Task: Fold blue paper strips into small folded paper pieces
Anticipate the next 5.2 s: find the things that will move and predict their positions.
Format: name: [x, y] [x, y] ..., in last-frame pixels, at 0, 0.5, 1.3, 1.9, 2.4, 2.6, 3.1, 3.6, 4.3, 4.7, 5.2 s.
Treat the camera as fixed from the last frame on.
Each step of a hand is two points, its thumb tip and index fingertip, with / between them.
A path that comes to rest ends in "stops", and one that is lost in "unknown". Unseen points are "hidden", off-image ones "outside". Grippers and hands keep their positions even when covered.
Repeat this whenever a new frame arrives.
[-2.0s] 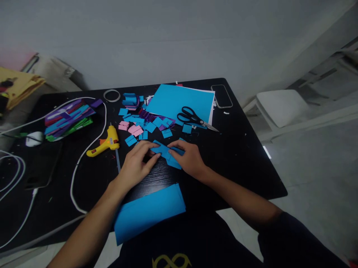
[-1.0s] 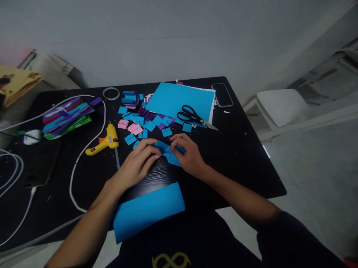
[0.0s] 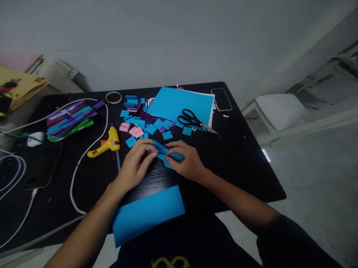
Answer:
left hand: [154, 154]/[156, 152] [168, 159]/[164, 161] [162, 155]/[160, 158] [162, 155]/[158, 156] [162, 155]/[159, 153] [164, 157]/[161, 153] [160, 154]/[158, 153] [160, 156]/[162, 149] [163, 159]/[165, 150] [165, 162]/[166, 152] [163, 158]/[163, 152]
right hand: [168, 156]/[165, 157] [168, 152]/[167, 153] [167, 153]/[164, 155] [167, 155]/[163, 156] [167, 156]/[161, 156] [167, 155]/[163, 155] [167, 159]/[160, 155] [163, 159]/[167, 143] [164, 156]/[165, 151] [165, 156]/[167, 154] [164, 157]/[166, 150]

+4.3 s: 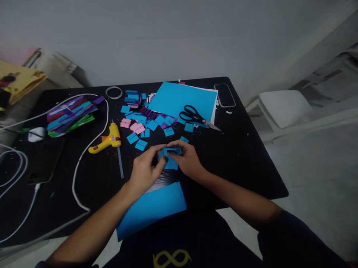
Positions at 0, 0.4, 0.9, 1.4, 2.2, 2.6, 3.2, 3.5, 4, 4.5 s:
left hand: [165, 155]/[167, 147] [167, 159]/[168, 148] [165, 155]/[165, 148] [164, 152]/[162, 147] [163, 152]/[163, 147] [162, 151]/[161, 145] [158, 153]/[162, 149] [161, 152]/[159, 155] [159, 154]/[164, 147] [167, 156]/[168, 151]
right hand: [166, 152]/[167, 147] [167, 152]/[168, 150] [166, 153]/[168, 147] [164, 153]/[167, 147] [165, 154]/[165, 147] [168, 152]/[167, 146] [176, 145]/[170, 146] [166, 155]/[166, 145] [169, 154]/[165, 149] [172, 151]/[168, 148]

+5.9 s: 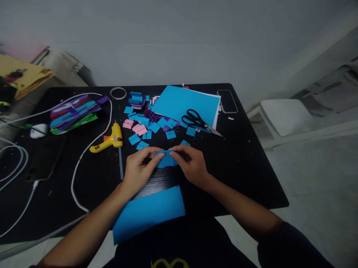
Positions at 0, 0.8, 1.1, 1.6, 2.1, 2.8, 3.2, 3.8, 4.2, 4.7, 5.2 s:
left hand: [162, 155]/[163, 152] [162, 155]/[163, 154] [162, 154]/[162, 154] [163, 154]/[163, 154] [162, 155]/[163, 156] [166, 155]/[164, 160] [164, 153]/[163, 156] [165, 153]/[164, 156] [164, 154]/[164, 157] [166, 155]/[164, 154] [162, 150]/[159, 142]

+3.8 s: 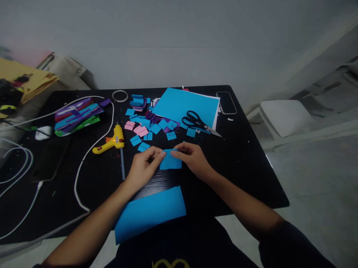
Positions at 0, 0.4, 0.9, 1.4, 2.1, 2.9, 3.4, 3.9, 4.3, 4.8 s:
small creased blue paper piece: [171, 159] [168, 165] [167, 161] [164, 156] [163, 158] [161, 154] [161, 154] [165, 154] stops
left hand: [165, 154]/[164, 157] [164, 155]/[165, 158] [166, 155]/[165, 155] [162, 151]/[160, 143] [161, 153]/[164, 154] [159, 151]/[160, 152] [160, 152]/[162, 152] [166, 157]/[167, 155] [163, 155]/[165, 154] [162, 156]/[164, 155]
right hand: [169, 153]/[172, 153] [167, 157]/[169, 156] [171, 151]/[172, 153] [171, 151]/[171, 146] [173, 152]/[171, 152] [167, 167]/[164, 157] [166, 168]/[165, 157] [168, 156]/[174, 153] [169, 157]/[167, 152] [170, 158]/[168, 146]

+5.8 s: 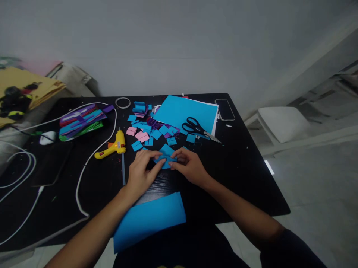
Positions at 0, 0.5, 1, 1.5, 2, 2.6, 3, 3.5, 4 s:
left hand: [163, 160]/[162, 155] [166, 161]/[158, 150] [166, 160]/[161, 154] [162, 161]/[165, 163] [165, 162]/[162, 160] [167, 162]/[161, 153] [165, 162]/[165, 164] [165, 160]/[164, 161] [160, 163]/[167, 158]
right hand: [168, 164]/[172, 159] [168, 162]/[175, 158] [169, 161]/[174, 156] [173, 160]/[170, 159] [169, 163]/[173, 159] [170, 163]/[183, 154] [168, 164]/[173, 154] [169, 161]/[169, 158] [174, 156]/[173, 153]

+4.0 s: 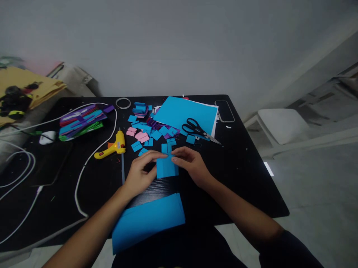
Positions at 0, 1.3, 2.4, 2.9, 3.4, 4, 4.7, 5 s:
left hand: [160, 164]/[167, 159] [163, 162]/[169, 163] [162, 157]/[161, 149] [169, 164]/[167, 157] [164, 160]/[163, 158] [165, 163]/[164, 161] [156, 152]/[156, 154] [166, 159]/[163, 157]
right hand: [173, 157]/[173, 154] [172, 162]/[168, 159] [165, 166]/[166, 158] [168, 163]/[169, 159] [170, 163]/[169, 160] [169, 163]/[169, 159] [169, 165]/[168, 159] [169, 162]/[171, 156]

